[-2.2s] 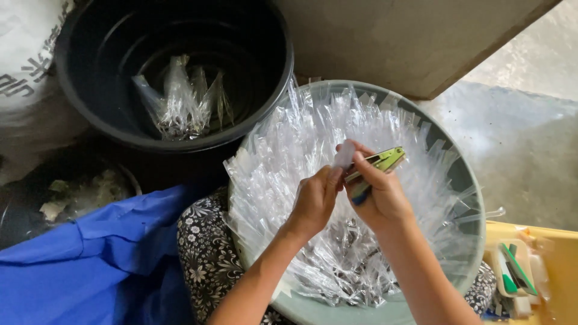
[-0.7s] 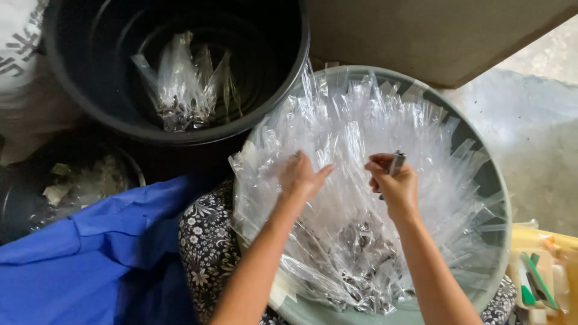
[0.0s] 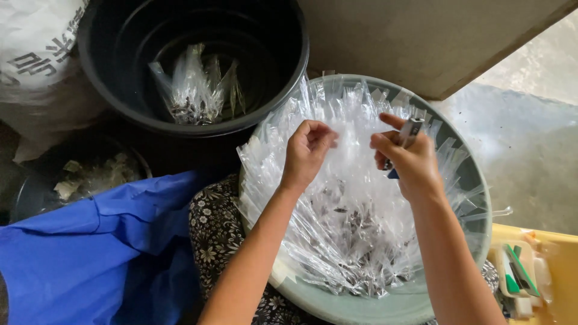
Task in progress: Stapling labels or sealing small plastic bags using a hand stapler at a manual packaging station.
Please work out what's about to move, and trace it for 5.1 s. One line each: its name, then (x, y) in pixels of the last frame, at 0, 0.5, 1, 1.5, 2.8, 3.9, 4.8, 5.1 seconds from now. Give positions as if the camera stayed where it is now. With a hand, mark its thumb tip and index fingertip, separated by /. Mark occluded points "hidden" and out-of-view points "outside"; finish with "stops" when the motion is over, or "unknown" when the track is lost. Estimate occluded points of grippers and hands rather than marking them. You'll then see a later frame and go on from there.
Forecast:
green and blue metal hand stapler: (406, 141) (451, 131) (416, 111) (404, 122) (434, 134) (422, 119) (380, 132) (420, 142)
bundle of small clear plastic bags: (354, 158) (368, 147) (352, 130) (346, 145) (369, 154) (339, 150) hidden hidden
left hand: (336, 135)/(330, 131) (320, 138)/(308, 119) (344, 127)/(322, 83) (347, 140)/(331, 94) (357, 160)/(360, 143) (293, 158)/(298, 169) (332, 162)/(317, 168) (332, 139)/(325, 139)
right hand: (372, 139)/(378, 127) (415, 122)/(421, 116) (379, 114)/(380, 107) (364, 136)/(366, 126) (393, 139)/(393, 129) (428, 94)/(414, 118) (364, 136)/(363, 134) (389, 136)/(391, 134)

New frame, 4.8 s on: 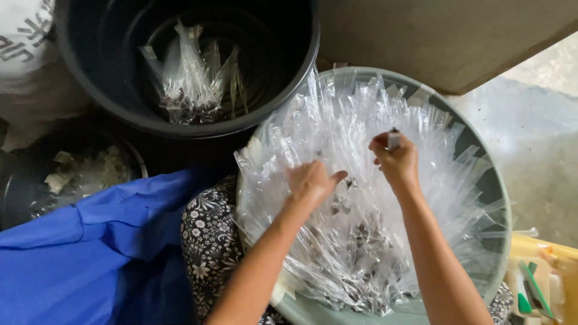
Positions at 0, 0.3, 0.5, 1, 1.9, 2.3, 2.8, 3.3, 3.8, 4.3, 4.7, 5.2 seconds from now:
green and blue metal hand stapler: (393, 142) (443, 165) (458, 175) (452, 159) outside (514, 173) (492, 177) (461, 171) (445, 168) (406, 163) (430, 138) (360, 153)
bundle of small clear plastic bags: hidden (385, 181) (386, 196) (383, 209) (462, 190) (437, 180) (421, 193) (397, 220) (385, 207) (355, 202) (364, 209) (179, 46)
left hand: (338, 172)/(320, 175) (340, 149)/(332, 147) (354, 151)/(348, 131) (359, 181)/(363, 158) (351, 157)/(332, 141) (345, 139)/(341, 136) (356, 141)/(353, 141) (377, 165)/(388, 170) (390, 198)/(391, 200) (360, 181)/(357, 197) (351, 224)/(350, 232) (202, 89)/(175, 74)
right hand: (375, 145)/(374, 142) (406, 154)/(409, 151) (419, 167)/(421, 157) (422, 151)/(413, 135) (530, 191)/(548, 179) (470, 168)/(476, 159) (447, 170)/(451, 162) (415, 176)/(414, 169) (401, 173)/(404, 167) (411, 137)/(380, 140) (436, 106)/(422, 137) (337, 156)/(338, 151)

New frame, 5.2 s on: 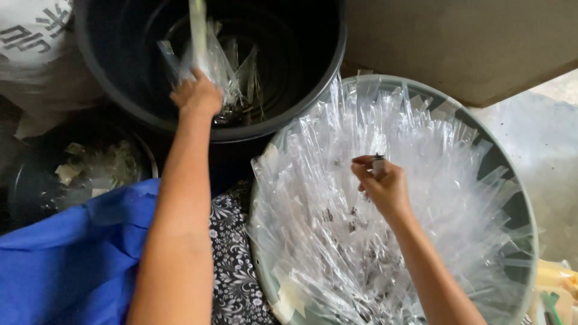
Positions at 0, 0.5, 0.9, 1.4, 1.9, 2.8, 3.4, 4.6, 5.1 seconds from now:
green and blue metal hand stapler: (378, 166) (339, 136) (454, 182) (430, 191) (507, 205) (456, 183) (456, 187) (392, 192) (431, 160)
bundle of small clear plastic bags: (199, 45) (218, 91) stops
bundle of small clear plastic bags: hidden hidden (383, 190) (373, 213) (400, 197) (374, 178) (374, 204) (353, 193) (370, 214)
left hand: (218, 87)/(192, 71) (313, 180)/(282, 162) (321, 146)/(325, 156) (375, 206)/(375, 252) (328, 194)/(328, 181) (371, 150)/(367, 145) (370, 194)/(384, 187) (358, 194)/(357, 217) (357, 236)/(349, 250)
right hand: (354, 167)/(355, 162) (319, 138)/(321, 134) (410, 170)/(413, 166) (388, 195)/(386, 170) (457, 194)/(461, 184) (404, 183)/(413, 155) (401, 190)/(405, 176) (380, 171)/(370, 156) (432, 129)/(424, 158)

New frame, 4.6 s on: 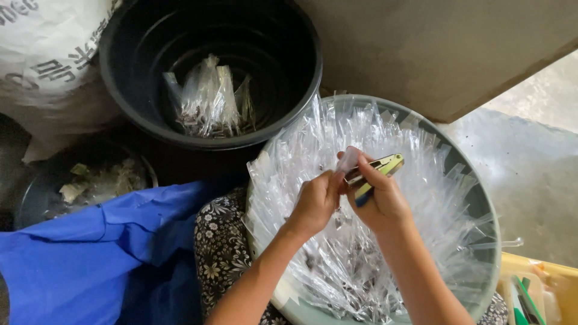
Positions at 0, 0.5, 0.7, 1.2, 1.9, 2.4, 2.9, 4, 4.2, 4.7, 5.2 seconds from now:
green and blue metal hand stapler: (374, 173) (406, 150) (431, 147) (373, 183) (419, 181) (446, 196) (441, 172) (419, 185) (416, 178) (410, 167) (421, 166)
bundle of small clear plastic bags: (341, 176) (358, 197) (316, 118) (202, 80) hidden hidden hidden hidden hidden hidden hidden
bundle of small clear plastic bags: hidden hidden hidden hidden (368, 195) (389, 208) (385, 183) (360, 197) (358, 194) (357, 182) (355, 178)
left hand: (346, 174)/(346, 197) (347, 214)/(342, 227) (285, 157)/(288, 155) (223, 119)/(207, 104) (327, 204)/(317, 205) (360, 175)/(362, 155) (362, 200)/(371, 184) (350, 183)/(365, 183) (354, 195)/(366, 195) (363, 187)/(371, 199) (353, 180)/(358, 205)
right hand: (362, 154)/(354, 146) (403, 123)/(400, 149) (425, 123)/(418, 140) (362, 191)/(367, 189) (392, 177)/(393, 175) (411, 194)/(417, 190) (413, 167)/(403, 146) (382, 192)/(381, 158) (377, 180)/(377, 172) (369, 163)/(375, 164) (391, 143)/(393, 138)

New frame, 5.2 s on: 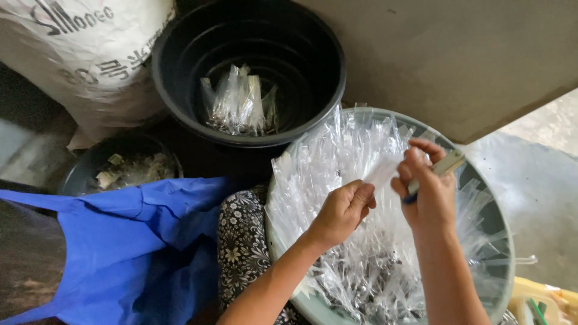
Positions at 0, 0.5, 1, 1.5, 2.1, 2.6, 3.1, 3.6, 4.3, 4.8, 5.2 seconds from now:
green and blue metal hand stapler: (435, 173) (387, 172) (438, 179) (461, 218) (338, 238) (436, 228) (432, 216) (434, 185) (453, 177) (424, 178) (404, 175)
bundle of small clear plastic bags: (372, 182) (355, 197) (299, 93) (238, 90) hidden hidden hidden hidden hidden hidden hidden
bundle of small clear plastic bags: hidden hidden hidden hidden hidden (398, 230) (390, 209) (391, 182) (388, 178) (376, 189) (365, 183)
left hand: (370, 184)/(374, 208) (366, 198)/(364, 215) (278, 133)/(279, 133) (243, 123)/(238, 106) (325, 270)/(309, 256) (352, 195)/(338, 177) (324, 184)/(317, 179) (370, 158)/(367, 157) (357, 168)/(355, 160) (346, 156)/(367, 173) (367, 178)/(368, 167)
right hand: (407, 151)/(410, 147) (394, 144)/(378, 167) (441, 156)/(429, 168) (445, 204)/(442, 209) (334, 245)/(339, 244) (411, 217)/(413, 214) (407, 206)/(408, 206) (401, 174)/(404, 160) (423, 180)/(422, 177) (388, 180)/(387, 166) (368, 178)/(371, 170)

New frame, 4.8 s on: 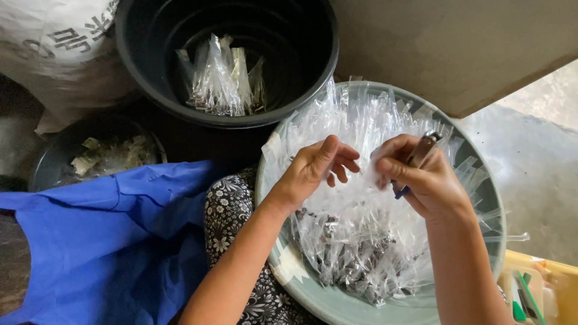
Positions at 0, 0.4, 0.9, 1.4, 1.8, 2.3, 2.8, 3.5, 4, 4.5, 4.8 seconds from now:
green and blue metal hand stapler: (416, 160) (395, 156) (408, 160) (407, 154) (384, 162) (431, 143) (453, 224) (453, 207) (426, 173) (461, 155) (475, 172)
bundle of small clear plastic bags: (363, 179) (350, 172) (350, 175) (359, 173) (351, 169) (376, 181) (199, 61) (200, 68) stops
bundle of small clear plastic bags: hidden hidden hidden hidden hidden hidden hidden hidden (370, 164) (394, 155) (412, 150)
left hand: (332, 137)/(356, 155) (355, 162)/(357, 149) (347, 160)/(351, 160) (363, 171)/(369, 192) (351, 170)/(351, 191) (340, 207)/(338, 218) (215, 101)/(195, 75) (320, 152)/(317, 158) (370, 157)/(359, 159) (333, 158)/(338, 160) (311, 133)/(311, 128)
right hand: (378, 162)/(377, 147) (357, 160)/(360, 151) (367, 160)/(368, 140) (366, 151)/(375, 147) (376, 139)/(355, 138) (438, 114)/(424, 142) (436, 227)/(433, 222) (424, 191)/(424, 189) (385, 170)/(395, 143) (438, 140)/(441, 138) (437, 163)/(447, 156)

